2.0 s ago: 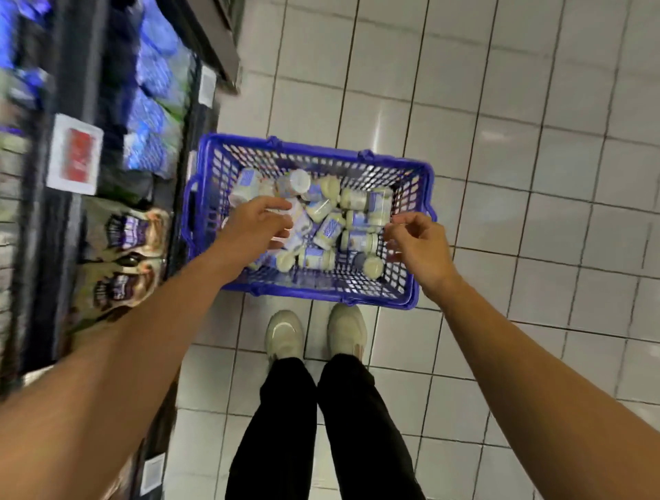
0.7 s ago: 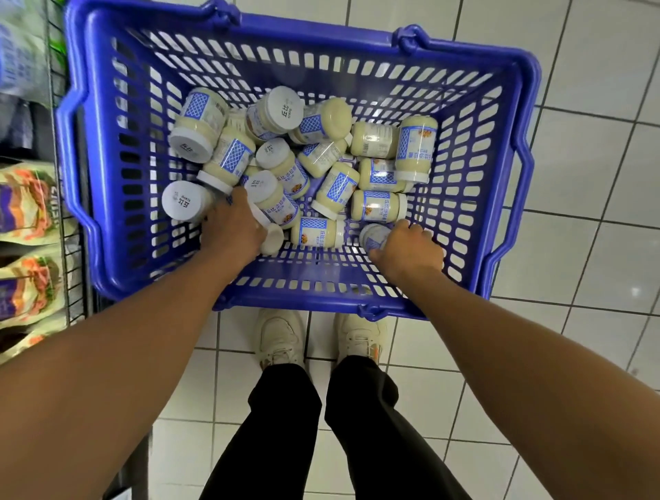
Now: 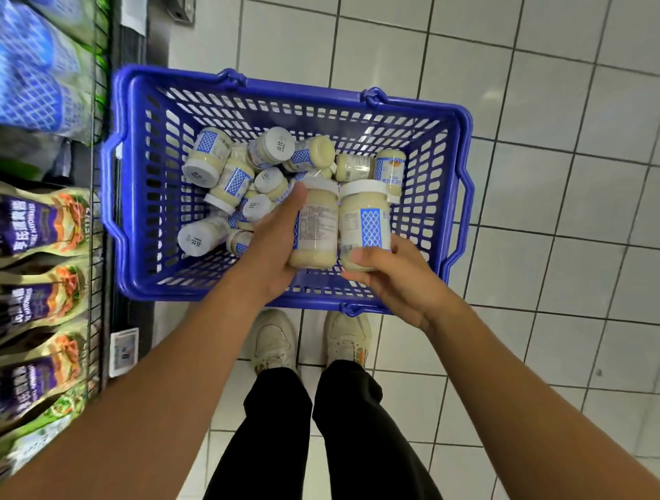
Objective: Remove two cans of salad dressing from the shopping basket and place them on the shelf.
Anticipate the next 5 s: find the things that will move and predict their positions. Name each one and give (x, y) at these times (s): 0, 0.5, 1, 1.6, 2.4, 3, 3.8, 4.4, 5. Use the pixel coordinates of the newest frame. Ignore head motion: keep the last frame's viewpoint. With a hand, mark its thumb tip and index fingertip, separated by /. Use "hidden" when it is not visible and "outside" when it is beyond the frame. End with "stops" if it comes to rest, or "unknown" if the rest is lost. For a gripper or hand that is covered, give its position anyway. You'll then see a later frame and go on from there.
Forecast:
white-lidded salad dressing jar with blue label: (316, 223) (314, 217) (309, 226) (283, 11) hidden hidden hidden hidden hidden
left hand: (298, 185)/(320, 195) (309, 223)/(313, 195) (335, 270)/(327, 208) unknown
right hand: (342, 259)/(342, 237) (380, 240)/(373, 221) (352, 249)/(360, 213) unknown

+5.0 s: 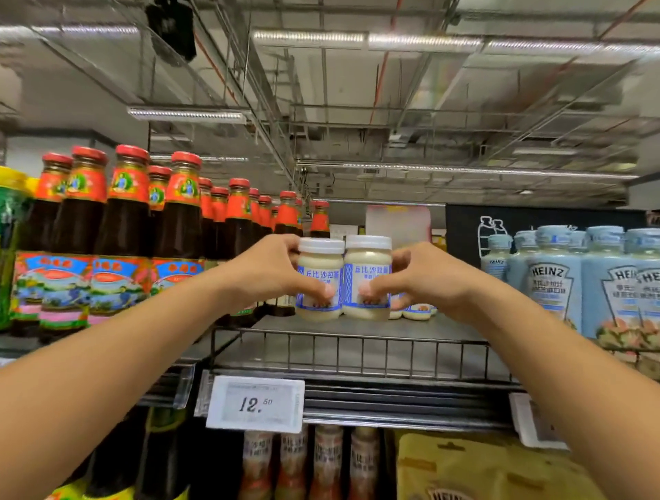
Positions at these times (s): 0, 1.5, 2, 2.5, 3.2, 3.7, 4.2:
white-lidded salad dressing jar with blue label: (320, 278) (318, 299) (314, 295) (310, 293) (313, 299) stops
white-lidded salad dressing jar with blue label: (367, 276) (351, 302) (341, 297) (338, 294) (342, 301) stops
left hand: (327, 301)/(327, 263) (323, 305)/(325, 266) (318, 299)/(319, 262) (314, 297)/(313, 264) (342, 257)/(345, 242) (398, 263)/(409, 243) outside
right hand: (361, 294)/(361, 289) (353, 304)/(359, 274) (345, 298)/(349, 271) (340, 295)/(344, 269) (345, 263)/(348, 252) (417, 277)/(414, 263) outside

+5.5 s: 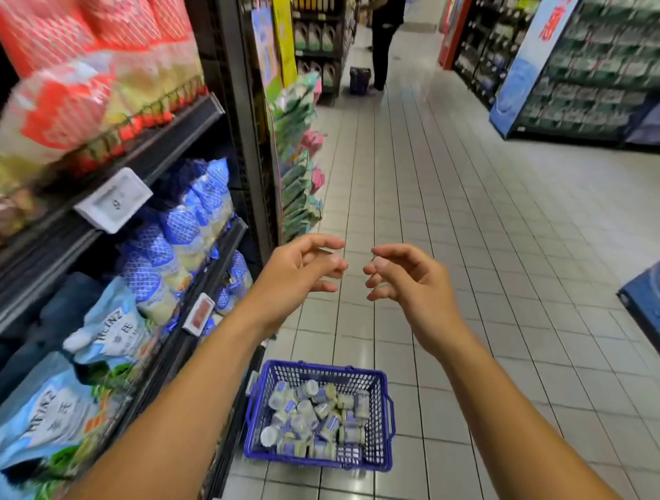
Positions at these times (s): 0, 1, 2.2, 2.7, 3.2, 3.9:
white-lidded salad dressing jar with blue label: (301, 425) (301, 425) (302, 428) (307, 422) (317, 410) (319, 376)
white-lidded salad dressing jar with blue label: (352, 435) (352, 435) (348, 431) (343, 428) (335, 410) (340, 378)
left hand: (338, 257)/(342, 245) (312, 364)/(314, 361) (298, 438)/(301, 414) (311, 431)/(304, 411) (321, 403)/(320, 394) (316, 362)/(323, 368)
right hand: (374, 261)/(371, 252) (345, 374)/(344, 371) (345, 421)/(339, 430) (336, 424)/(336, 432) (330, 412)/(335, 411) (341, 385)/(341, 374)

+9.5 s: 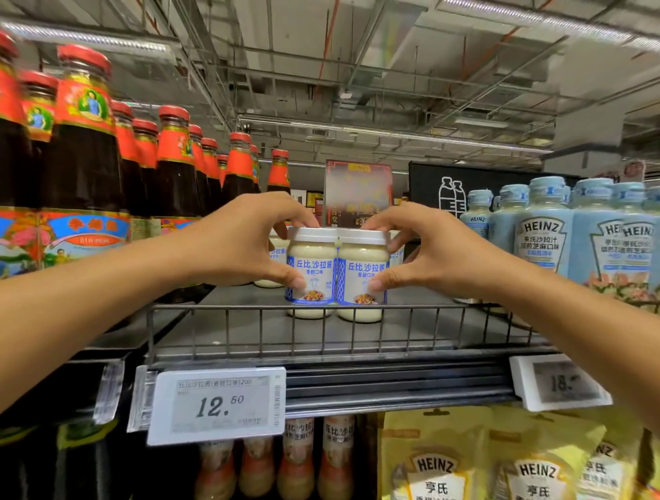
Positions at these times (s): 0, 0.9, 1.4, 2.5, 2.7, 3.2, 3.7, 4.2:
white-lidded salad dressing jar with blue label: (311, 272) (342, 260) (341, 261) (385, 286) (385, 286) hidden hidden hidden
white-lidded salad dressing jar with blue label: (362, 275) (376, 260) (373, 260) (441, 296) (477, 314) hidden hidden hidden
left hand: (306, 288)/(317, 231) (342, 268)/(347, 226) (344, 267)/(348, 224) (603, 342)/(594, 312) outside unknown
right hand: (370, 289)/(360, 231) (380, 273)/(374, 234) (380, 270)/(374, 231) (608, 327)/(605, 311) outside unknown

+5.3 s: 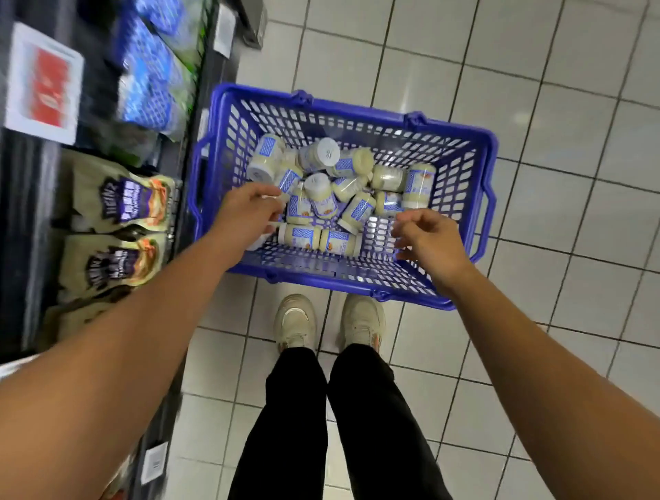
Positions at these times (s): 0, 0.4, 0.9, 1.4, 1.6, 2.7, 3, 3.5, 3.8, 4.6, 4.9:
white-lidded salad dressing jar with blue label: (287, 181) (287, 181) (285, 181) (294, 198) (313, 204) (355, 176) (417, 74) hidden hidden hidden hidden
white-lidded salad dressing jar with blue label: (418, 186) (418, 186) (414, 182) (391, 206) (378, 202) (432, 206) (620, 156) hidden hidden hidden hidden
left hand: (278, 201)/(281, 193) (281, 203)/(257, 177) (296, 195)/(277, 192) (302, 202)/(281, 185) (315, 208)/(305, 175) (373, 193)/(377, 155) unknown
right hand: (399, 226)/(396, 224) (404, 206)/(425, 203) (393, 196)/(422, 200) (384, 213)/(402, 200) (382, 210)/(396, 185) (436, 212)/(413, 180) unknown

